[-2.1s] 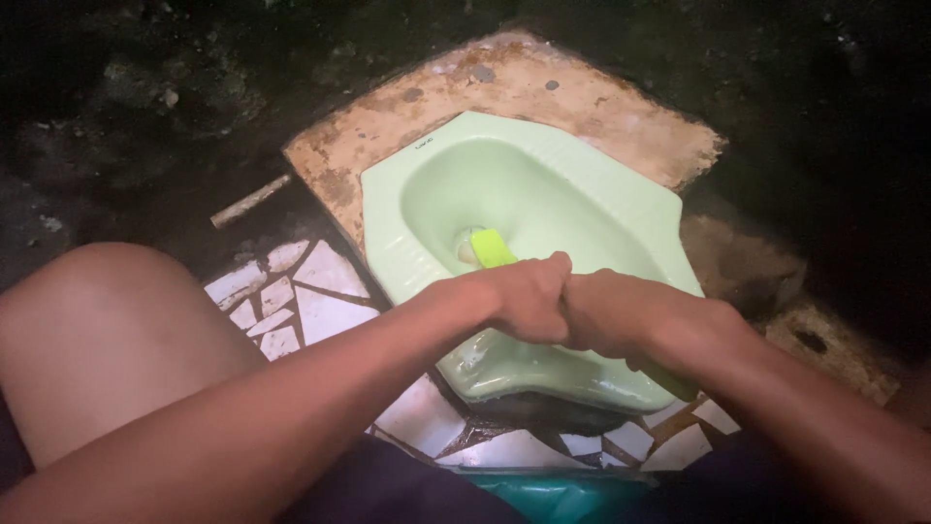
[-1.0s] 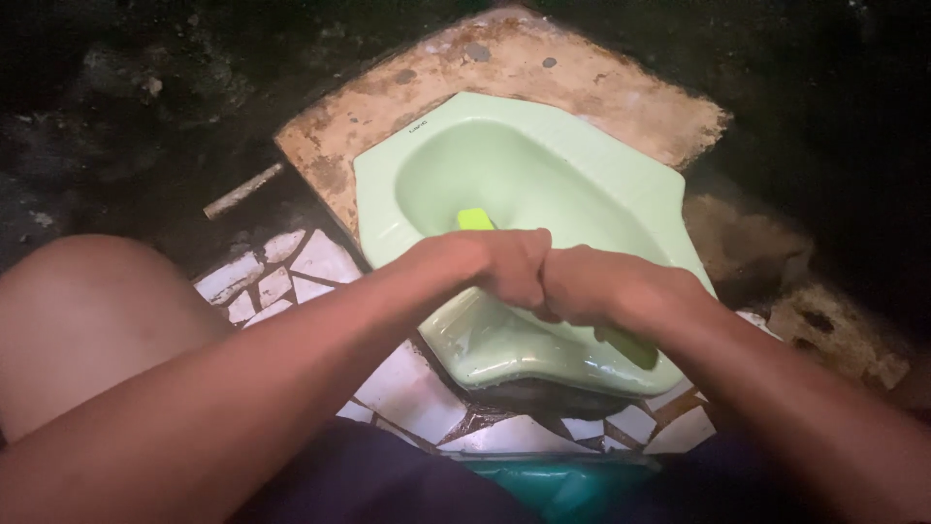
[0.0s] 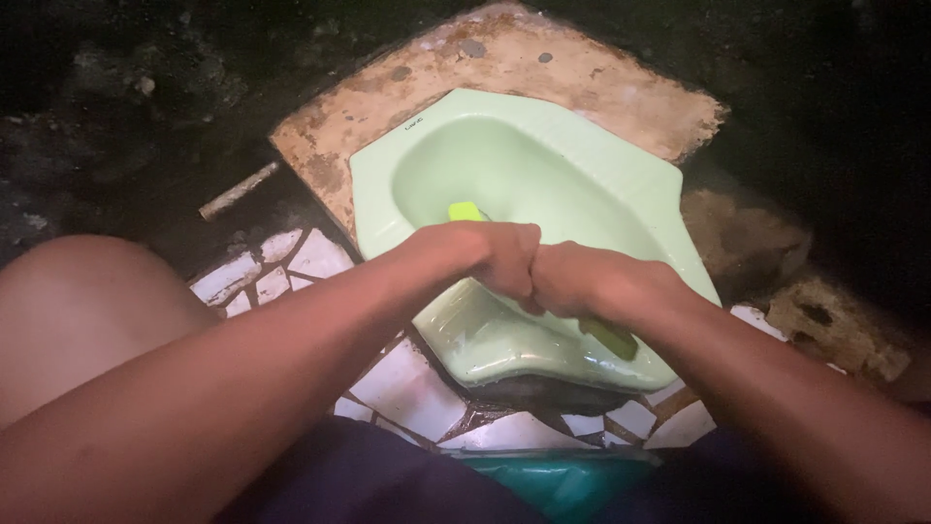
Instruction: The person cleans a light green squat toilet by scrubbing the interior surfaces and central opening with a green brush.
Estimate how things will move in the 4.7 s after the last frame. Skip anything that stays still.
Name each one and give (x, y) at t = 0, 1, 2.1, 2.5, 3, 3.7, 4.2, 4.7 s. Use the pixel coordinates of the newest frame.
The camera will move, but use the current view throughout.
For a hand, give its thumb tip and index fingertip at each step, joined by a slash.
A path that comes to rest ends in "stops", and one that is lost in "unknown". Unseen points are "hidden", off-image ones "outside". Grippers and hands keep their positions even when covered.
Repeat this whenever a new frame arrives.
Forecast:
left hand: (533, 316)/(519, 283) (534, 307)/(523, 266) (527, 297)/(522, 272) (544, 324)/(528, 279) (534, 294)/(523, 268) (545, 310)/(537, 273) (525, 301)/(513, 274) (527, 309)/(521, 262)
right hand: (536, 298)/(539, 300) (533, 292)/(545, 301) (530, 285)/(537, 291) (541, 309)/(552, 312) (541, 285)/(555, 291) (539, 306)/(558, 309) (532, 291)/(544, 295) (535, 307)/(551, 313)

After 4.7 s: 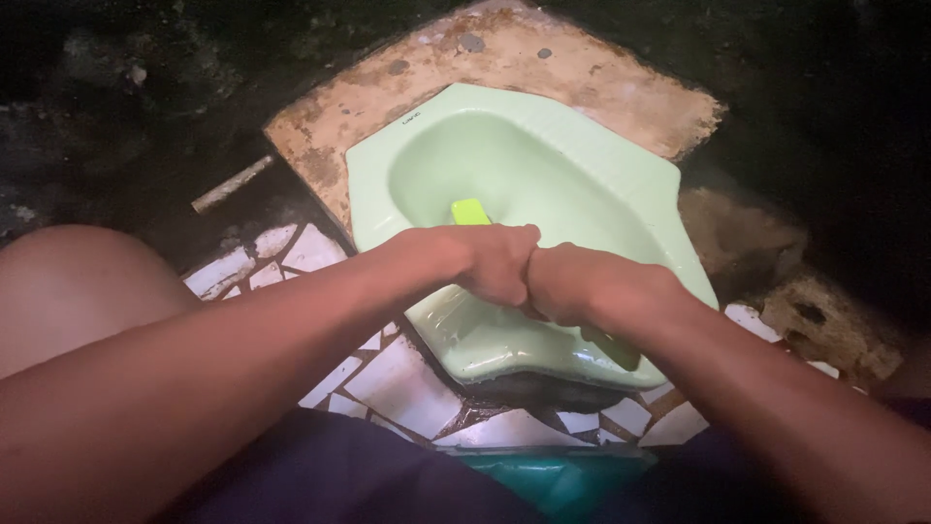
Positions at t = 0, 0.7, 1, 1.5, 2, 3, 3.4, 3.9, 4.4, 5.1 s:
lime green toilet brush: (471, 214) (470, 213) (471, 212) (466, 207) (479, 210) (536, 196) (559, 215) (557, 212) (537, 198) (502, 261)
left hand: (524, 306)/(518, 260) (532, 306)/(520, 264) (533, 309)/(510, 283) (533, 307)/(512, 277) (547, 307)/(529, 262) (610, 288)/(591, 225) (625, 313)/(619, 222) (629, 317)/(628, 248) (596, 299)/(581, 214) (510, 292)/(504, 274)
right hand: (531, 305)/(547, 311) (536, 301)/(551, 306) (541, 301)/(555, 307) (540, 293)/(549, 297) (544, 295)/(561, 300) (606, 277)/(620, 270) (625, 303)/(648, 305) (626, 299)/(647, 308) (604, 289)/(622, 296) (505, 248)/(500, 276)

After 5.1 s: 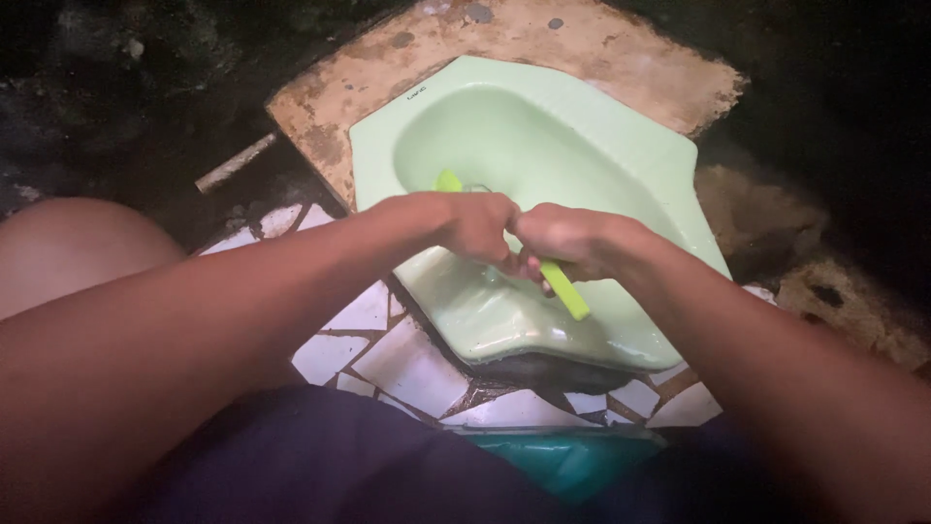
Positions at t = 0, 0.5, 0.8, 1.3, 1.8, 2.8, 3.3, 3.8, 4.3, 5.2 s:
lime green toilet brush: (509, 243) (487, 253) (477, 220) (458, 160) (466, 161) (483, 197) (463, 206) (489, 178) (477, 184) (475, 183)
left hand: (518, 275)/(511, 257) (548, 206)/(502, 247) (473, 218)/(460, 230) (441, 223)/(429, 184) (477, 229)/(451, 189) (505, 166)/(515, 195) (495, 166)/(501, 202) (521, 151)/(527, 173) (513, 144)/(520, 169) (503, 141)/(513, 170)
right hand: (512, 229)/(507, 259) (473, 226)/(459, 241) (464, 200)/(439, 208) (444, 183)/(415, 189) (454, 181)/(433, 193) (485, 178)/(467, 190) (464, 188)/(452, 202) (487, 161)/(463, 167) (485, 164)/(467, 174) (471, 163)/(457, 173)

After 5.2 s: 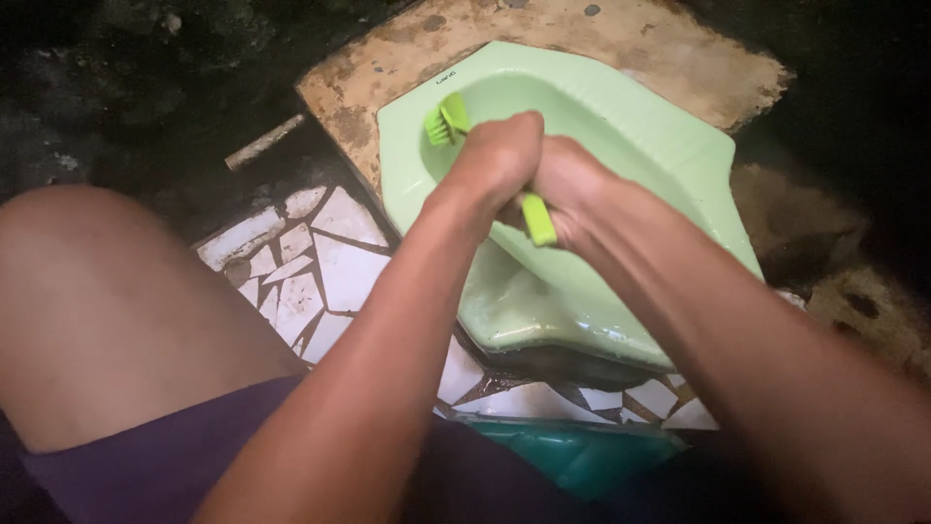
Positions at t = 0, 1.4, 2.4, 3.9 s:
lime green toilet brush: (498, 169) (521, 168) (518, 175) (524, 185)
left hand: (529, 126)/(537, 157) (546, 135)/(556, 158) (550, 144)/(563, 169) (527, 112)/(538, 149)
right hand: (495, 148)/(480, 157) (518, 146)/(493, 159) (524, 166)/(491, 170) (490, 135)/(460, 160)

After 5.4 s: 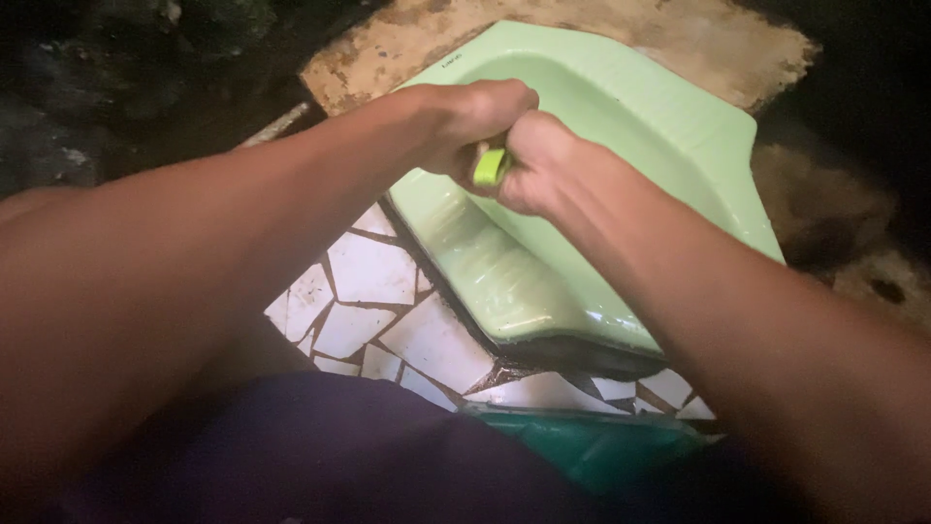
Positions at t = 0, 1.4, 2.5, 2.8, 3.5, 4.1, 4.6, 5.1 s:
lime green toilet brush: (490, 166) (468, 142) (469, 125) (479, 155) (557, 111) (532, 136) (543, 128) (503, 120)
left hand: (527, 116)/(533, 147) (520, 82)/(518, 113) (479, 47)/(482, 83) (506, 91)/(508, 132) (593, 87)/(600, 119) (569, 157)/(511, 141) (578, 146)/(538, 137) (547, 134)/(483, 121)
right hand: (495, 131)/(469, 125) (464, 81)/(440, 80) (457, 67)/(438, 53) (481, 119)/(456, 107) (556, 149)/(572, 152) (536, 183)/(526, 142) (543, 177)/(540, 167) (512, 169)/(508, 132)

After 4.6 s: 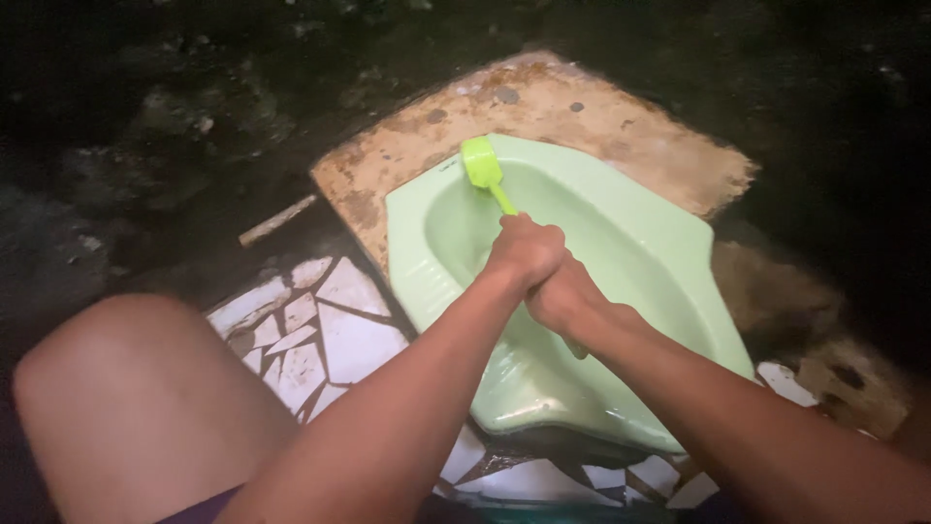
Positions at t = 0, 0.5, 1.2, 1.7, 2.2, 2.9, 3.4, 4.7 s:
lime green toilet brush: (515, 218) (480, 212) (585, 213) (587, 220) (571, 200) (587, 197) (590, 224) (604, 223)
left hand: (546, 234)/(512, 221) (518, 224)/(462, 208) (620, 221)/(584, 221) (600, 220)/(595, 220) (586, 209)/(552, 180) (589, 232)/(581, 198) (590, 277)/(576, 239) (605, 276)/(592, 244)
right hand: (515, 264)/(513, 252) (488, 258)/(483, 223) (588, 254)/(586, 265) (596, 218)/(583, 204) (570, 197)/(551, 194) (587, 197)/(592, 170) (594, 226)/(578, 212) (611, 227)/(610, 209)

